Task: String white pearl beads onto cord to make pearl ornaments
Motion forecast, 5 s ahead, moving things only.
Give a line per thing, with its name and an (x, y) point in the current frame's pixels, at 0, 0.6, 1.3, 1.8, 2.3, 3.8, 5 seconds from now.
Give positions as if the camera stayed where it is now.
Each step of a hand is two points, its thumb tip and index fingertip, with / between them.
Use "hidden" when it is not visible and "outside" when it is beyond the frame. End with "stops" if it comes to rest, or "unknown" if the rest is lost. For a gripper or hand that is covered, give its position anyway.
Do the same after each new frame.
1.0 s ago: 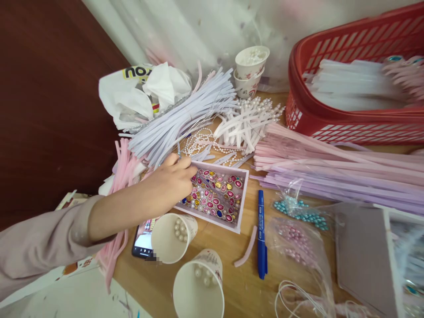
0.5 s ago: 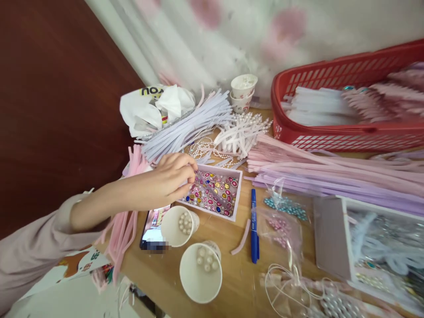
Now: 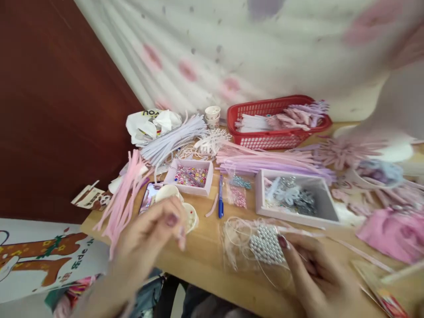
small pink gem charm: (182, 235) (280, 266) (282, 269) (286, 271) (278, 262) (285, 275) (304, 293)
thin white cord: (268, 269) (301, 259) (304, 257) (304, 257) (297, 256) (305, 258) (296, 276)
left hand: (184, 211)/(179, 232) (284, 262)/(275, 256) (287, 263)/(279, 261) (288, 265)/(283, 265) (281, 256)/(278, 259) (285, 269)/(275, 263) (303, 287)/(291, 289)
right hand: (281, 248)/(279, 247) (290, 279)/(282, 285) (291, 283)/(284, 287) (292, 285)/(285, 288) (295, 289)/(282, 274) (323, 309)/(308, 308) outside

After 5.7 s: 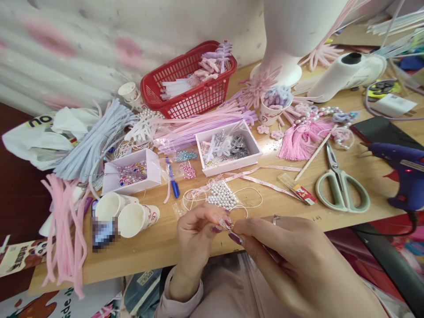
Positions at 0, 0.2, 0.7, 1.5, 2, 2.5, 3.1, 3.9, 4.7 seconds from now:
small pink gem charm: (224, 225) (225, 224) (225, 226) (229, 225) (219, 218) (221, 220) (223, 220) (219, 214) (215, 204)
thin white cord: (242, 208) (242, 208) (243, 207) (244, 205) (243, 207) (244, 207) (244, 206) (247, 191) (232, 230)
left hand: (219, 224)/(219, 226) (219, 223)/(219, 224) (225, 232)/(222, 228) (233, 229)/(230, 225) (214, 216)/(214, 219) (219, 218)/(218, 220) (223, 220)/(222, 220) (216, 210)/(217, 214) (212, 202)/(213, 203)
right hand: (247, 234)/(235, 245) (248, 232)/(235, 244) (248, 227)/(234, 238) (244, 223)/(237, 234) (243, 223)/(232, 232) (243, 223)/(230, 230) (245, 223)/(232, 230) (237, 220)/(235, 234) (238, 196)/(234, 199)

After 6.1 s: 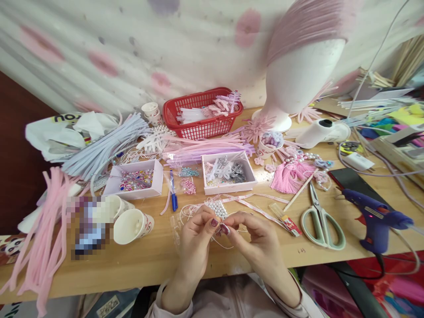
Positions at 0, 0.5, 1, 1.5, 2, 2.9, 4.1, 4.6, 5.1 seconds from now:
small pink gem charm: (219, 224) (216, 224) (218, 221) (201, 212) (218, 214) (234, 220) (245, 226) (237, 222) (237, 227)
thin white cord: (224, 247) (220, 246) (220, 246) (221, 246) (226, 248) (234, 247) (249, 231) (248, 232) (232, 242)
blue hot glue gun: (374, 212) (374, 212) (374, 212) (374, 212) (374, 212) (374, 212) (374, 212) (420, 226) (305, 257)
left hand: (219, 217)/(219, 232) (214, 216)/(214, 229) (216, 219)/(217, 217) (201, 208)/(206, 215) (214, 209)/(214, 224) (236, 213)/(229, 228) (245, 220)/(238, 229) (236, 217)/(232, 224) (231, 221)/(232, 225)
right hand: (224, 226)/(223, 230) (219, 231)/(218, 229) (220, 225)/(219, 230) (224, 223)/(222, 225) (230, 217)/(230, 218) (236, 222)/(239, 230) (381, 232)/(404, 259) (382, 218)/(395, 235) (294, 262)/(287, 258)

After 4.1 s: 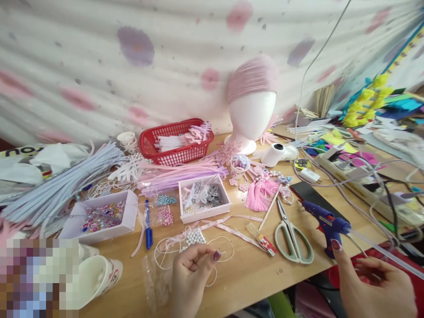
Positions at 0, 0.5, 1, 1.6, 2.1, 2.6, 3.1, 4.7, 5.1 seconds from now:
small pink gem charm: (219, 254) (213, 250) (211, 256) (209, 253) (211, 253) (212, 252) (213, 255) (202, 245) (197, 248)
thin white cord: (224, 259) (223, 259) (207, 275) (205, 272) (206, 272) (207, 272) (207, 272) (212, 260) (205, 261)
blue hot glue gun: (329, 222) (353, 227) (273, 277) (264, 273) (264, 270) (264, 268) (263, 268) (327, 223) (308, 222)
left hand: (217, 247)/(215, 258) (210, 245)/(208, 253) (205, 251)/(207, 254) (203, 252)/(203, 254) (206, 253)/(206, 252) (207, 251)/(208, 253) (207, 253)/(210, 254) (196, 240)/(199, 251) (190, 241)/(195, 255)
right hand: (331, 238)/(352, 260) (330, 224)/(342, 238) (267, 285)/(262, 282) (260, 284)/(252, 293) (259, 277)/(257, 289) (257, 276)/(255, 287) (256, 272)/(250, 281) (312, 234)/(332, 250) (264, 267)/(274, 283)

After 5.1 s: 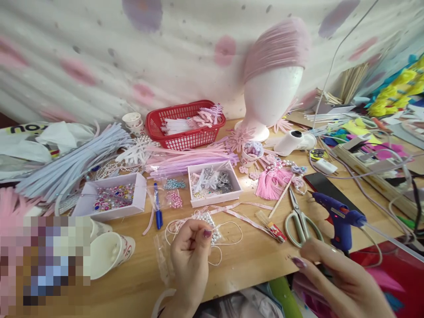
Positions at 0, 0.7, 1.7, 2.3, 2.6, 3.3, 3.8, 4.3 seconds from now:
small pink gem charm: (211, 232) (213, 242) (221, 249) (226, 255) (227, 259) (228, 256) (227, 256) (225, 249)
thin white cord: (221, 246) (207, 227) (174, 231) (175, 232) (175, 233) (176, 231) (175, 232) (219, 228)
left hand: (206, 226)/(209, 239) (201, 235)/(207, 253) (210, 244)/(214, 259) (214, 250)/(219, 262) (215, 254)/(218, 268) (216, 253)/(220, 264) (217, 250)/(221, 261) (222, 242)/(221, 256)
right hand: (281, 255)/(290, 270) (219, 250)/(228, 209) (227, 258)/(236, 213) (226, 261)/(227, 221) (229, 264)/(230, 225) (229, 264)/(229, 229) (229, 257)/(234, 229) (229, 245)/(242, 223)

